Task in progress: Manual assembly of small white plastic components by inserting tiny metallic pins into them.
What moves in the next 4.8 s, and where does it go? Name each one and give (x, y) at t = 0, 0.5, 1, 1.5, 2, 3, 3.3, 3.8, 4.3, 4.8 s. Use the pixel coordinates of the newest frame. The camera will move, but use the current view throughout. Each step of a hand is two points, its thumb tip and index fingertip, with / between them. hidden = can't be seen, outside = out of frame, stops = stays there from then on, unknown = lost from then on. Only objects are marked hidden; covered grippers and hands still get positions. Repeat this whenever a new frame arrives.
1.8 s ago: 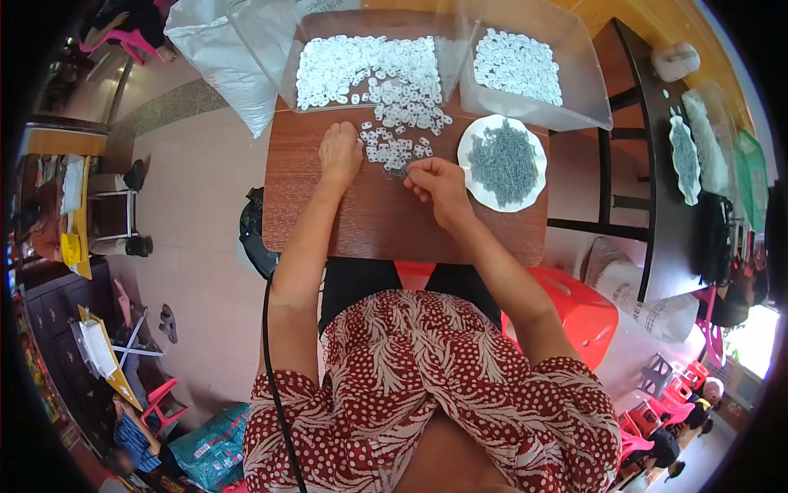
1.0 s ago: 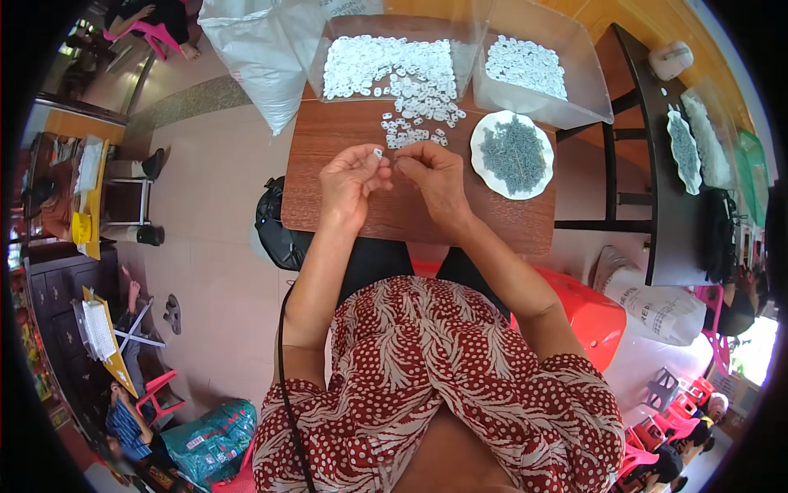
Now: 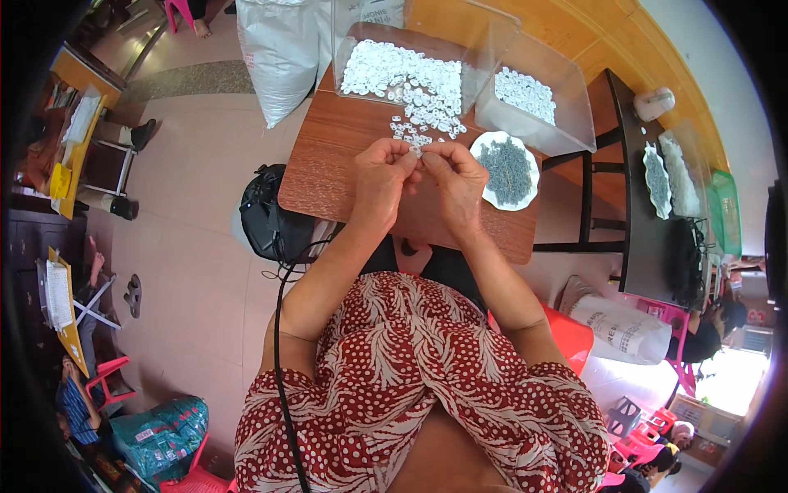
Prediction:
small white plastic insert: (415, 150) (425, 150) (425, 152) (391, 160) (373, 159) (388, 163) (393, 169) (390, 165) (379, 171) (397, 155)
left hand: (416, 153)/(416, 151) (424, 154)/(424, 151) (421, 161)/(424, 157) (392, 161)/(394, 160) (374, 161)/(376, 160) (388, 164)/(390, 166) (394, 171)/(399, 171) (391, 164)/(390, 165) (377, 171)/(377, 170) (396, 155)/(397, 154)
right hand: (426, 156)/(423, 150) (436, 156)/(435, 151) (438, 159)/(436, 154) (404, 166)/(401, 160) (389, 162)/(386, 158) (404, 164)/(403, 167) (405, 168)/(408, 172) (403, 106)/(404, 106) (389, 103)/(386, 99) (413, 159)/(416, 153)

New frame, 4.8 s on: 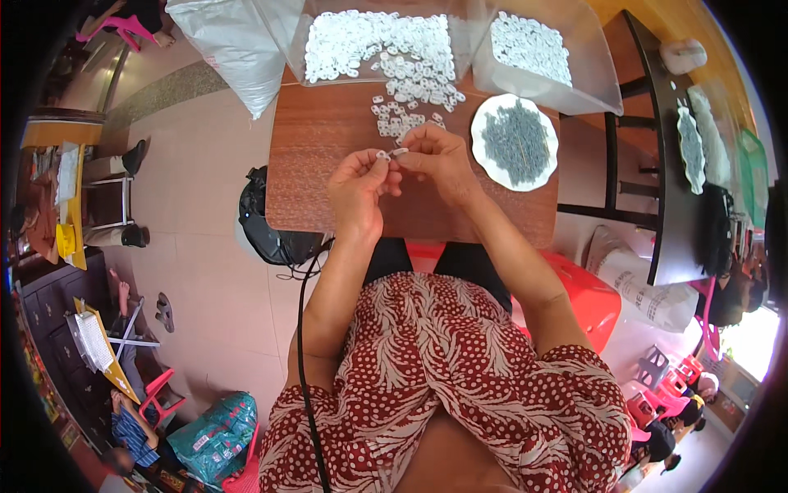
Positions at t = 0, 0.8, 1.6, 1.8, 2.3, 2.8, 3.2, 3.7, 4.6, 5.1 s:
small white plastic insert: (382, 155) (393, 191) (391, 189) (390, 190) (392, 185) hidden hidden hidden (389, 198) (393, 203)
white oval two-hole plastic shell: (399, 152) (408, 178) (397, 182) (395, 183) (396, 184) (395, 185) (396, 183) (393, 184) (388, 189) (392, 196)
left hand: (381, 157)/(382, 154) (395, 193)/(395, 184) (394, 193)/(394, 183) (395, 191)/(393, 178) (388, 188)/(389, 173) (383, 188)/(384, 177) (387, 184)/(386, 171) (386, 189)/(386, 172) (379, 195)/(381, 182) (381, 197)/(382, 189)
right hand: (403, 156)/(406, 147) (417, 180)/(410, 168) (406, 187)/(401, 174) (406, 186)/(399, 176) (400, 197)/(397, 178) (402, 196)/(397, 175) (405, 192)/(399, 172) (401, 194)/(398, 178) (393, 202)/(394, 182) (394, 206)/(398, 186)

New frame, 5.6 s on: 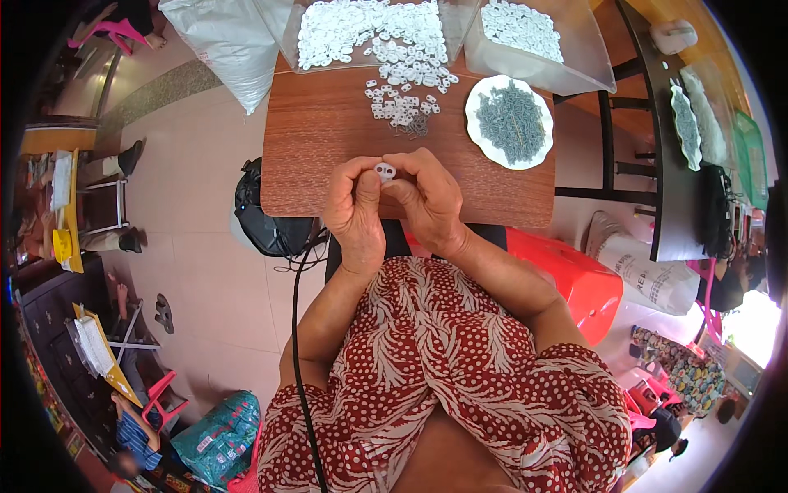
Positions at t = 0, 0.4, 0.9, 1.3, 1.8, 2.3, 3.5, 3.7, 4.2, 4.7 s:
white oval two-hole plastic shell: (384, 170) (382, 169) (393, 170) (392, 172) (417, 159) (568, 28) hidden hidden hidden hidden
small white plastic insert: hidden hidden hidden hidden hidden hidden (370, 136) (373, 145) (391, 160) (392, 169)
left hand: (374, 174)/(376, 163) (371, 172)/(375, 160) (379, 174)/(385, 163) (380, 175)/(385, 166) (400, 159)/(405, 147) (359, 118)/(356, 108) (371, 140)/(367, 133) (374, 150)/(370, 143) (389, 161)/(391, 158) (392, 169)/(393, 169)
right hand: (389, 181)/(390, 159) (386, 178)/(389, 156) (397, 175)/(398, 159) (396, 180)/(399, 163) (423, 163)/(421, 158) (564, 36)/(574, 26) (418, 146)/(417, 143) (415, 145)/(414, 144) (407, 165)/(409, 156) (405, 173)/(406, 165)

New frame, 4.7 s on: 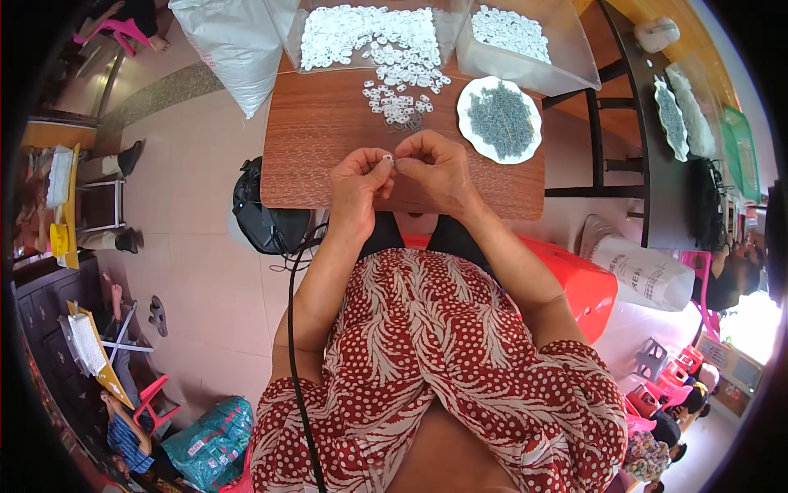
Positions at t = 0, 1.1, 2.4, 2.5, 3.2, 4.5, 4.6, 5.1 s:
small white plastic insert: (388, 158) (386, 165) (373, 155) (371, 154) (373, 146) (381, 154) (382, 153) (388, 153)
white oval two-hole plastic shell: hidden hidden hidden hidden (411, 95) (392, 143) stops
tiny metal pin: (395, 160) (391, 163) (379, 155) (377, 154) (379, 146) hidden hidden hidden
right hand: (400, 162)/(401, 155) (395, 161)/(395, 156) (420, 84)/(421, 82) (423, 83)/(423, 80) (414, 99)/(417, 94) (399, 142)/(392, 135) (397, 144)/(391, 136) (402, 146)/(398, 139)

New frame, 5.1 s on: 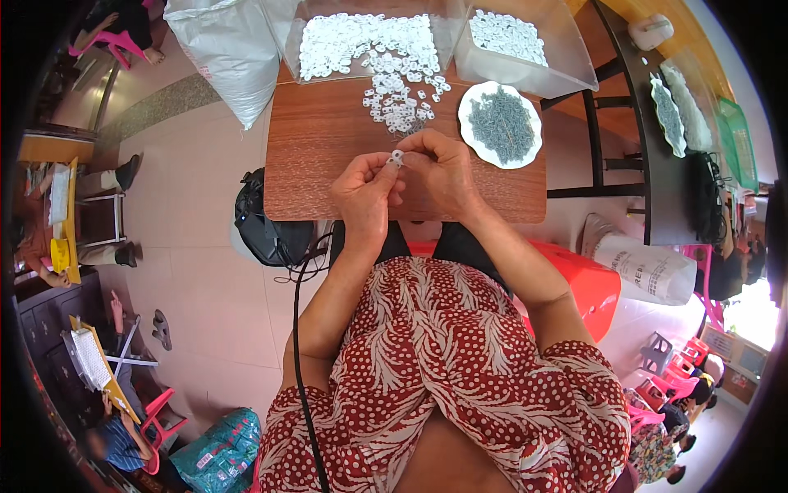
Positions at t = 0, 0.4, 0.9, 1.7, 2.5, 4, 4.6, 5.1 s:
left hand: (394, 161)/(394, 157) (398, 164)/(397, 153) (385, 164)/(389, 153) (386, 157)/(388, 148) (373, 167)/(377, 159) (378, 137)/(374, 131) (366, 124)/(367, 117) (378, 127)/(377, 121)
right hand: (407, 156)/(402, 149) (408, 160)/(403, 153) (400, 174)/(395, 153) (403, 168)/(403, 148) (392, 172)/(394, 152) (542, 37)/(546, 29) (387, 141)/(392, 138) (396, 143)/(397, 138)

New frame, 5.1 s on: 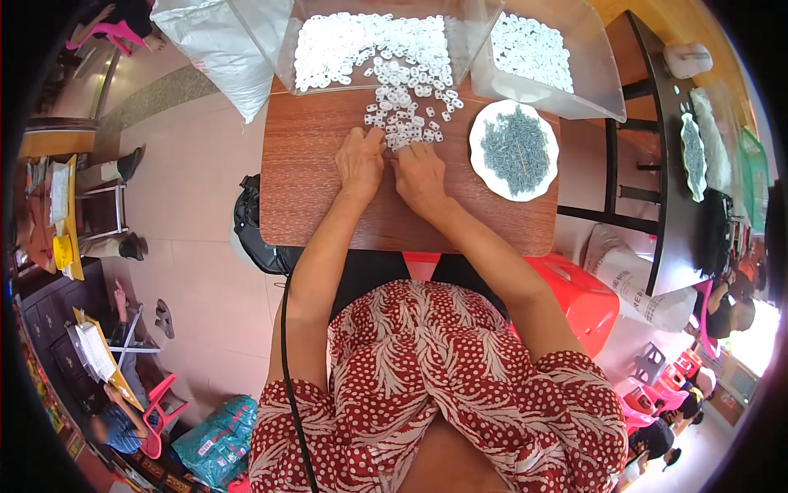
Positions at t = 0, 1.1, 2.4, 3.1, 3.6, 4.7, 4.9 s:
small white plastic insert: hidden (370, 176) (390, 202) (371, 203) (309, 190) (360, 185) (372, 186)
tiny metal pin: hidden (392, 172) (396, 203) (375, 201) (313, 186) (365, 180) (378, 182)
left hand: (381, 143)/(380, 138) (366, 172)/(366, 170) (392, 207)/(393, 201) (375, 204)/(376, 201) (309, 190)/(312, 188) (357, 186)/(362, 183) (371, 187)/(374, 182)
right hand: (400, 164)/(401, 159) (399, 173)/(401, 169) (402, 207)/(403, 193) (382, 199)/(384, 195) (332, 171)/(326, 162) (388, 172)/(379, 161) (389, 184)/(384, 171)

